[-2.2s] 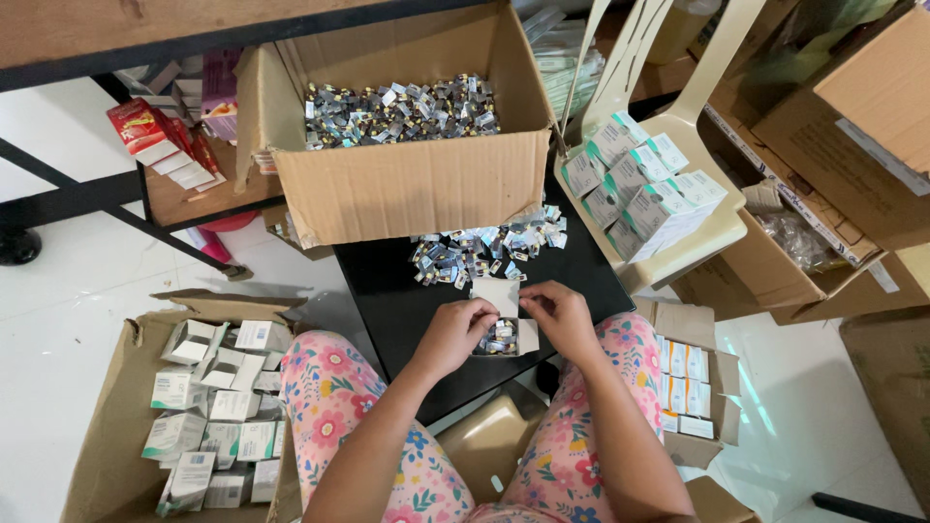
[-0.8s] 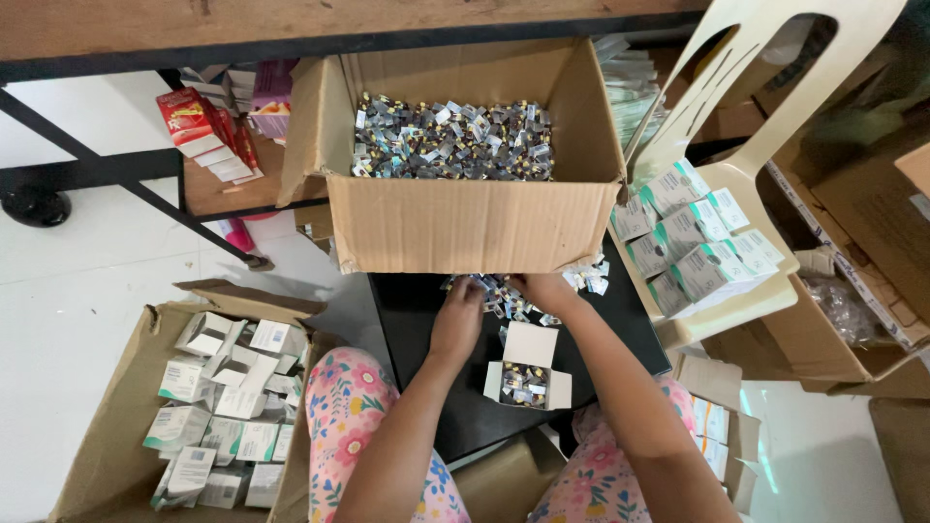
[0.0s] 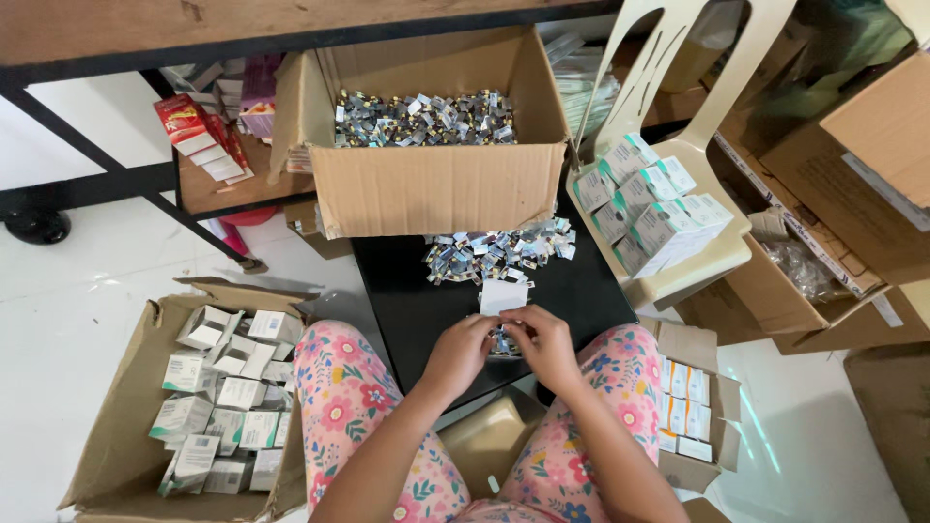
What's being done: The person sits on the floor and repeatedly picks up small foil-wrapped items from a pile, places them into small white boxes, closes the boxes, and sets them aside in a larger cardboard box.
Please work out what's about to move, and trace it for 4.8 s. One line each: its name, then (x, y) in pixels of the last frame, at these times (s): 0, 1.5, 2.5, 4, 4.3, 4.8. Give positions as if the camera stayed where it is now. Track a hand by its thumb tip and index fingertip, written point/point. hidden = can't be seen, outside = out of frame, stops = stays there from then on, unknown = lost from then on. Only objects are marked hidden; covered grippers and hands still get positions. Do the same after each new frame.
small white and green box: (503, 325) (487, 322) (483, 325) (770, 184) (710, 200) (710, 200)
left hand: (492, 339)/(499, 320) (461, 324)/(450, 329) (473, 329)/(458, 321) (490, 320)/(486, 284) (493, 318)/(487, 284) (403, 284)/(395, 263)
right hand: (509, 328)/(506, 314) (519, 323)/(523, 320) (501, 337)/(502, 320) (762, 200)/(791, 182) (731, 187)/(741, 170) (408, 298)/(407, 277)

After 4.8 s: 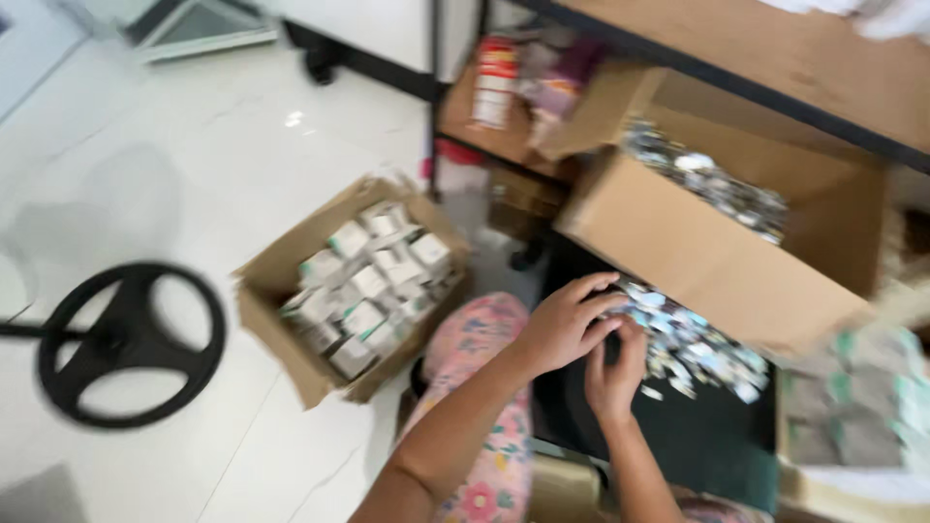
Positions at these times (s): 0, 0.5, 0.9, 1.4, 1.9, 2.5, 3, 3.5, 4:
small white and green box: hidden (294, 327) (308, 327) (361, 318) (600, 379) (630, 397) (598, 383) (610, 385) (614, 384)
left hand: (613, 323)/(617, 300) (331, 334)/(320, 332) (289, 318)/(306, 321) (370, 345)/(346, 308) (576, 417)/(577, 361) (634, 404)/(609, 359) (585, 364)/(578, 329) (595, 369)/(590, 329) (593, 367)/(596, 336)
right hand: (598, 333)/(613, 316) (369, 297)/(367, 278) (374, 308)/(370, 289) (387, 313)/(388, 293) (593, 384)/(619, 362) (657, 407)/(638, 410) (732, 374)/(738, 356) (736, 366)/(740, 357) (728, 367)/(733, 359)

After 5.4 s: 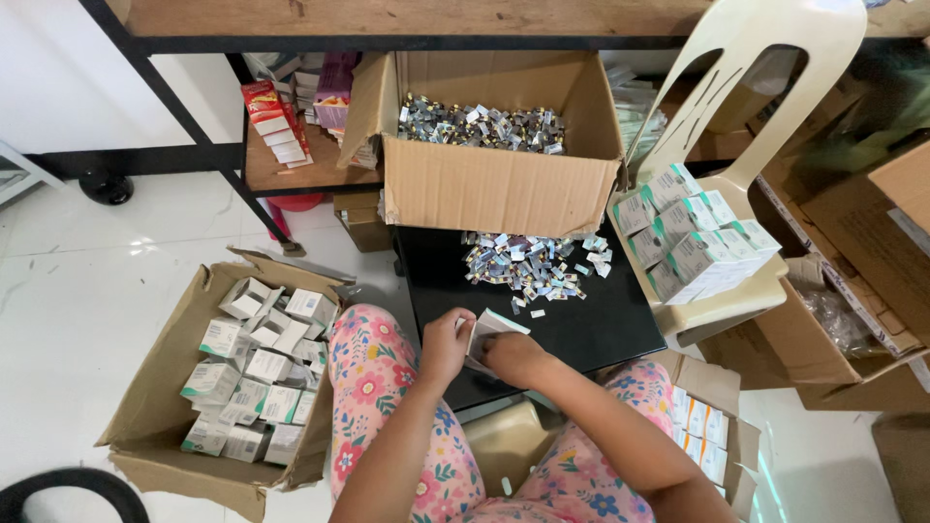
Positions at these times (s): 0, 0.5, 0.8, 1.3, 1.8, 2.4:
left hand: (472, 321)/(471, 317) (470, 319)/(472, 314) (476, 315)/(478, 309) (473, 313)/(475, 309) (503, 250)/(489, 218) (497, 191)/(490, 155)
right hand: (499, 365)/(493, 363) (497, 333)/(487, 315) (501, 331)/(499, 318) (496, 331)/(496, 323) (531, 305)/(533, 283) (517, 128)/(515, 110)

